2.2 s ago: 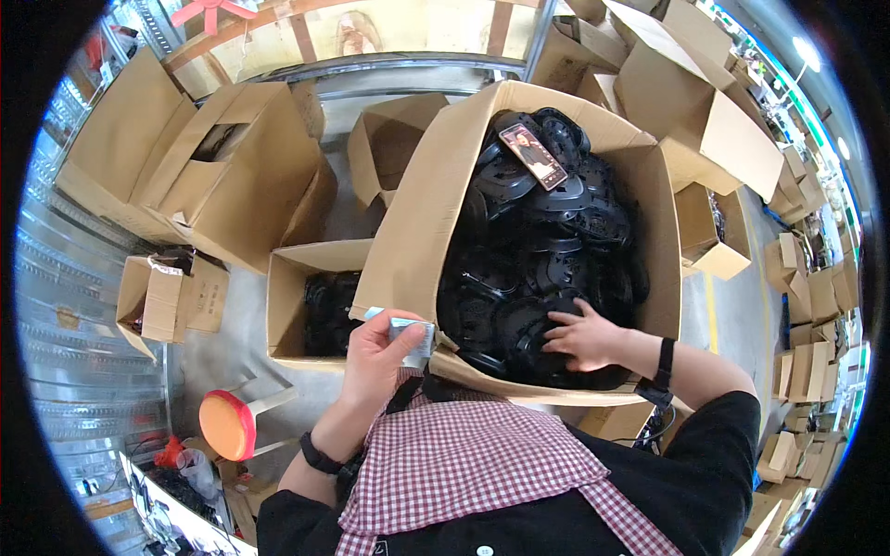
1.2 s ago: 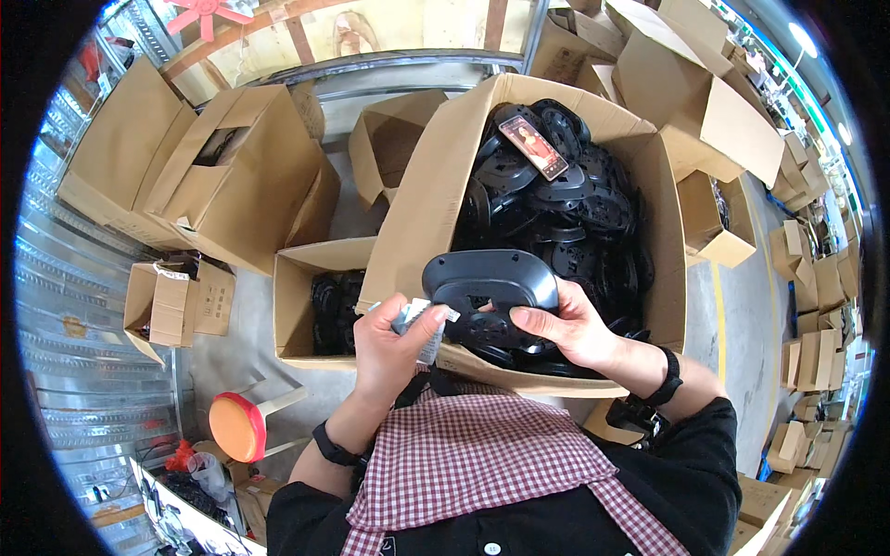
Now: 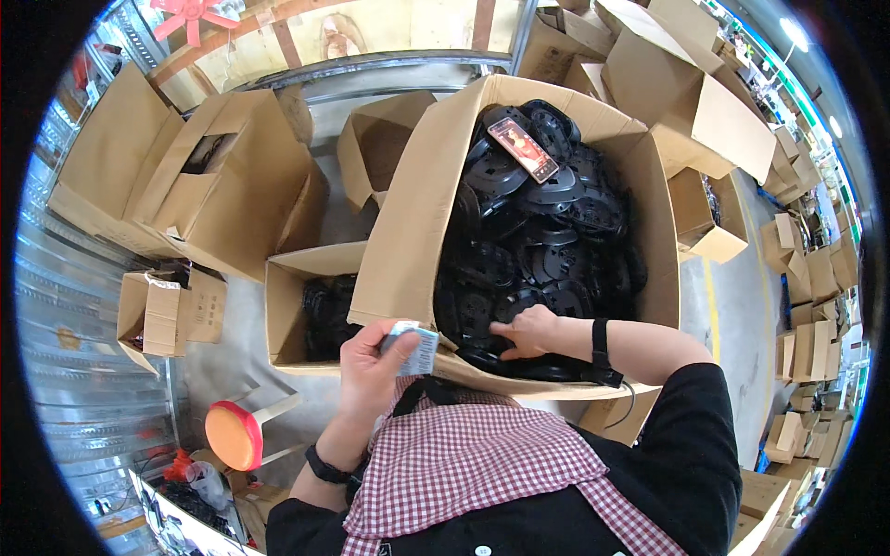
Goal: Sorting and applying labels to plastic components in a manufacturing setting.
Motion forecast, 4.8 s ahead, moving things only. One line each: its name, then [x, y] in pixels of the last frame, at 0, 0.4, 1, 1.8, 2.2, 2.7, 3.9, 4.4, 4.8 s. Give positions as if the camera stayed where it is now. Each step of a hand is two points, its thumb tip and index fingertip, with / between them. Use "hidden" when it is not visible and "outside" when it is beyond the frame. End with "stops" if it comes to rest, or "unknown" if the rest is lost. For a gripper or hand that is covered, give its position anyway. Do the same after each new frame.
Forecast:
strip of labels on blue backing: [414, 349] [422, 347] [430, 339] [412, 344] [413, 344] [421, 345] [381, 349] [373, 355] [404, 345]
black plastic base cover: [517, 317] [509, 291] [473, 316] hidden hidden hidden hidden hidden hidden
black plastic base cover: hidden hidden hidden [481, 319] [491, 316] [516, 303] [449, 309] hidden hidden
black plastic base cover: hidden hidden hidden hidden hidden hidden hidden [476, 319] [480, 283]
left hand: [410, 336]/[411, 326] [426, 329]/[430, 327] [436, 314]/[417, 329] [405, 321]/[408, 325] [402, 314]/[407, 322] [413, 317]/[417, 323] [357, 319]/[357, 332] [356, 335]/[358, 343] [385, 316]/[387, 324]
right hand: [504, 355]/[502, 326] [529, 292]/[523, 267] [500, 340]/[487, 301] [523, 336]/[500, 327] [533, 322]/[525, 318] [524, 290]/[528, 287] [458, 305]/[469, 284] [511, 349]/[488, 329] [511, 290]/[511, 285]

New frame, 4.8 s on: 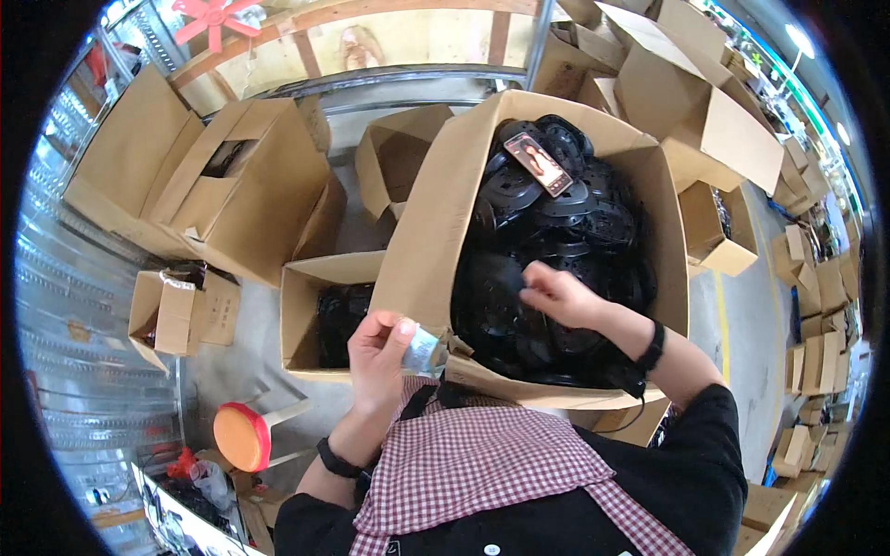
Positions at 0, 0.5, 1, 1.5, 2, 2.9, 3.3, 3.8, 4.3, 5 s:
strip of labels on blue backing: [420, 349] [463, 338] [446, 343] [396, 355] [402, 323] [449, 339] [452, 331] [407, 366] [423, 344] [469, 346]
black plastic base cover: [494, 292] [484, 294] [465, 311] [347, 292] hidden hidden hidden hidden hidden hidden
black plastic base cover: hidden hidden hidden hidden [486, 322] [501, 299] [469, 305] [337, 310] hidden hidden
black plastic base cover: hidden hidden hidden hidden hidden hidden hidden hidden [507, 320] [473, 302]
left hand: [402, 320]/[404, 328] [474, 321]/[462, 317] [457, 311]/[427, 322] [372, 330]/[365, 344] [408, 310]/[403, 300] [474, 333]/[467, 327] [481, 328]/[451, 332] [405, 350]/[387, 355] [413, 327]/[424, 326] [476, 325]/[467, 328]
right hand: [524, 298]/[524, 294] [527, 289]/[522, 288] [509, 312]/[504, 310] [413, 343]/[401, 312] [492, 329]/[495, 326] [539, 278]/[533, 257] [501, 304]/[497, 277] [431, 280]/[419, 244] [515, 353]/[498, 335] [515, 295]/[513, 284]

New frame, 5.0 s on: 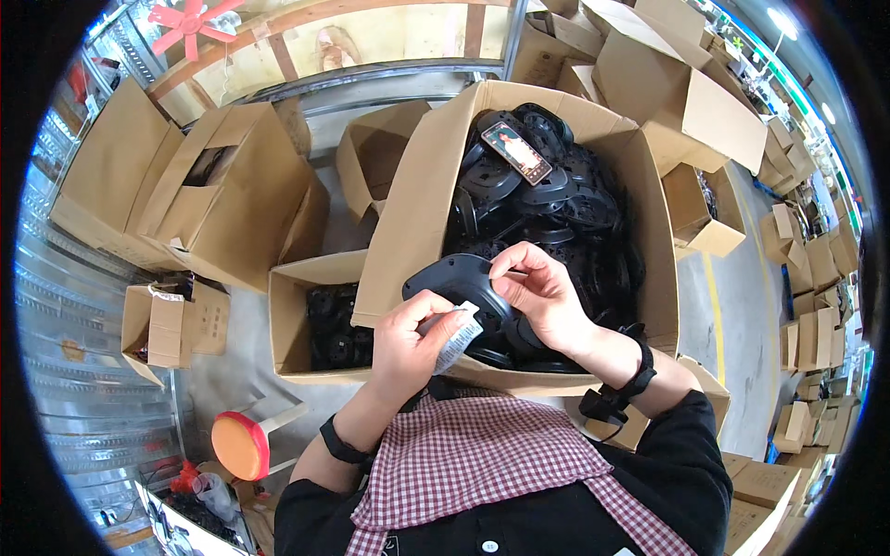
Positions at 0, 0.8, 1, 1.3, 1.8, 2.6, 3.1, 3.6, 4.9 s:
strip of labels on blue backing: [456, 338] [411, 359] [434, 342] [428, 341] [448, 326] [454, 342] [455, 348] [440, 362] [431, 343]
black plastic base cover: [458, 293] [342, 315] hidden hidden hidden hidden hidden hidden hidden
black plastic base cover: hidden hidden [528, 335] [540, 317] [477, 310] [459, 279] [464, 284] [484, 269] hidden
left hand: [462, 316]/[452, 320] [408, 344]/[402, 337] [429, 336]/[427, 318] [429, 324]/[426, 317] [451, 307]/[439, 313] [458, 320]/[448, 323] [457, 322]/[441, 337] [448, 336]/[426, 356] [415, 317]/[429, 329]
right hand: [499, 283]/[496, 272] [483, 298]/[477, 296] [528, 335]/[506, 327] [525, 302]/[525, 288] [495, 287]/[480, 287] [492, 277]/[476, 265] [472, 327]/[472, 268] [487, 305]/[497, 260] [553, 271]/[551, 268]

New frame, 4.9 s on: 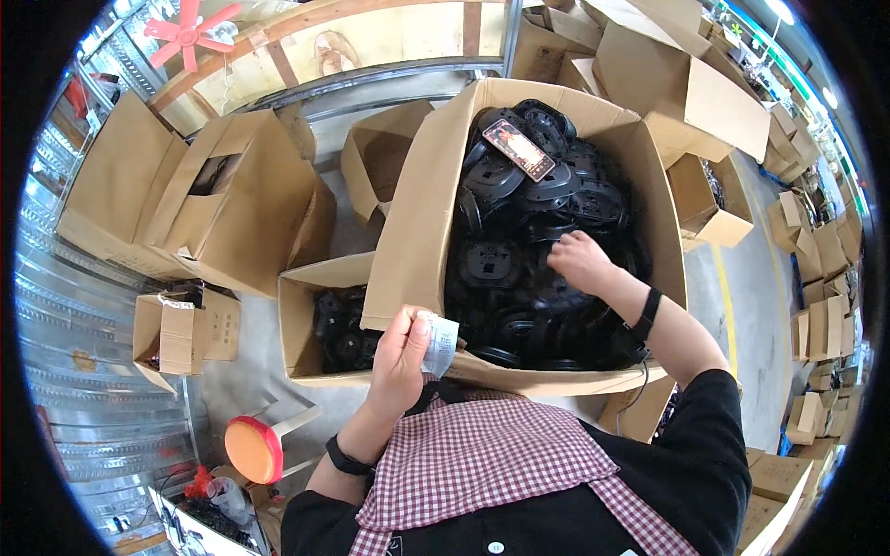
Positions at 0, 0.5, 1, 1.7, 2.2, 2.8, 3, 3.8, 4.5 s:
strip of labels on blue backing: [438, 343] [462, 340] [466, 343] [449, 415] [447, 369] [447, 345] [444, 342] [438, 334] [424, 324]
black plastic base cover: [560, 275] [528, 277] [513, 310] [414, 268] hidden hidden hidden hidden hidden
black plastic base cover: hidden hidden [565, 261] [565, 261] [565, 261] [565, 261] [557, 261] [472, 275] [462, 287]
left hand: [421, 317]/[436, 329] [457, 322]/[457, 320] [473, 319]/[458, 327] [469, 415]/[455, 405] [444, 347]/[444, 349] [439, 318]/[442, 313] [438, 315]/[442, 312] [436, 295]/[435, 311] [431, 302]/[432, 297]
right hand: [561, 267]/[558, 264] [509, 290]/[511, 319] [499, 310]/[492, 352] [425, 258]/[416, 266] [569, 290]/[557, 245] [575, 249]/[574, 231] [569, 278]/[566, 241] [489, 283]/[480, 250] [485, 288]/[477, 266]

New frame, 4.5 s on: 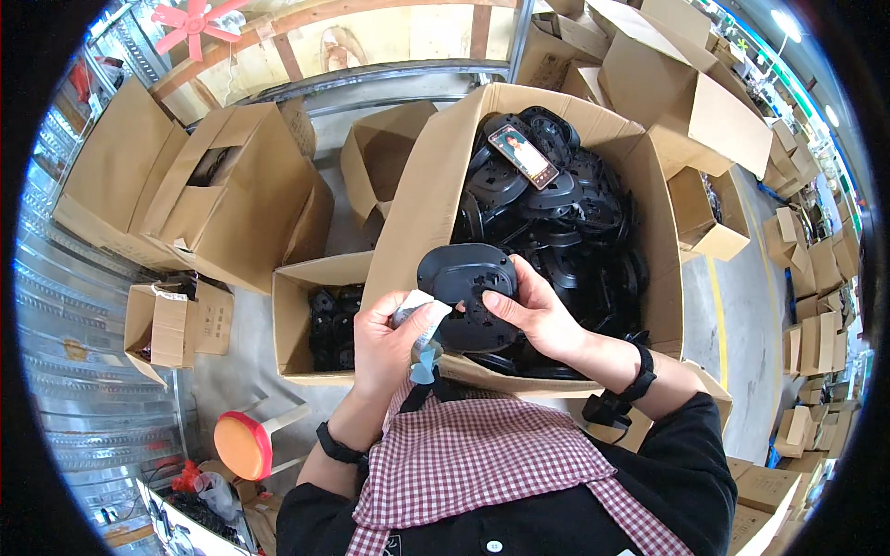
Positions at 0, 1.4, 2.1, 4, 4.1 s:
strip of labels on blue backing: [424, 329] [391, 352] [430, 336] [428, 346] [428, 345]
black plastic base cover: hidden [546, 300] [513, 292] hidden hidden
left hand: [432, 308]/[433, 302] [400, 335]/[384, 342] [423, 309]/[430, 311] [428, 327]/[434, 327] [428, 325]/[435, 325]
right hand: [488, 296]/[480, 273] [540, 315]/[529, 303] [541, 271]/[543, 275] [525, 351]/[510, 333] [523, 350]/[509, 332]

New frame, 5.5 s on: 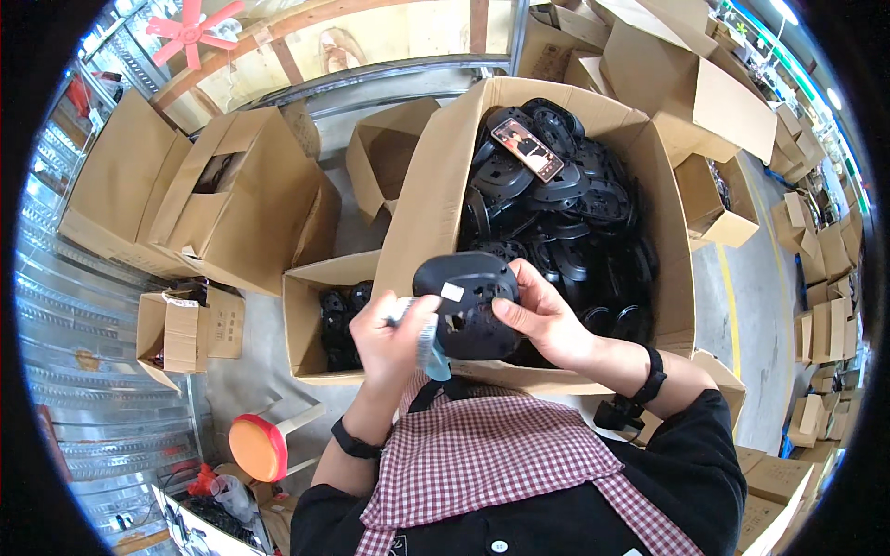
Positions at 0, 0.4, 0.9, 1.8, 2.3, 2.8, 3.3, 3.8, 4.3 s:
strip of labels on blue backing: [426, 338] [403, 358] [432, 344] [467, 347] [457, 338] [438, 367] [435, 339] [442, 331] [473, 331]
black plastic base cover: [467, 306] [352, 306] hidden hidden hidden hidden hidden hidden hidden
black plastic base cover: hidden [508, 316] [508, 322] [477, 284] [455, 287] [349, 315] hidden hidden hidden
black plastic base cover: hidden hidden hidden hidden hidden hidden [500, 309] [492, 270] [474, 276]
left hand: [430, 302]/[410, 322] [376, 322]/[384, 338] [430, 327]/[426, 313] [478, 328]/[470, 325] [470, 308]/[446, 322] [441, 347]/[429, 353] [425, 314]/[429, 309] [441, 311]/[440, 306] [477, 315]/[471, 315]
right hand: [497, 301]/[494, 289] [485, 288]/[479, 280] [549, 305]/[523, 294] [533, 257]/[527, 276] [509, 276]/[509, 293] [455, 278]/[442, 259] [514, 326]/[511, 292] [515, 255]/[505, 245] [506, 282]/[496, 271]

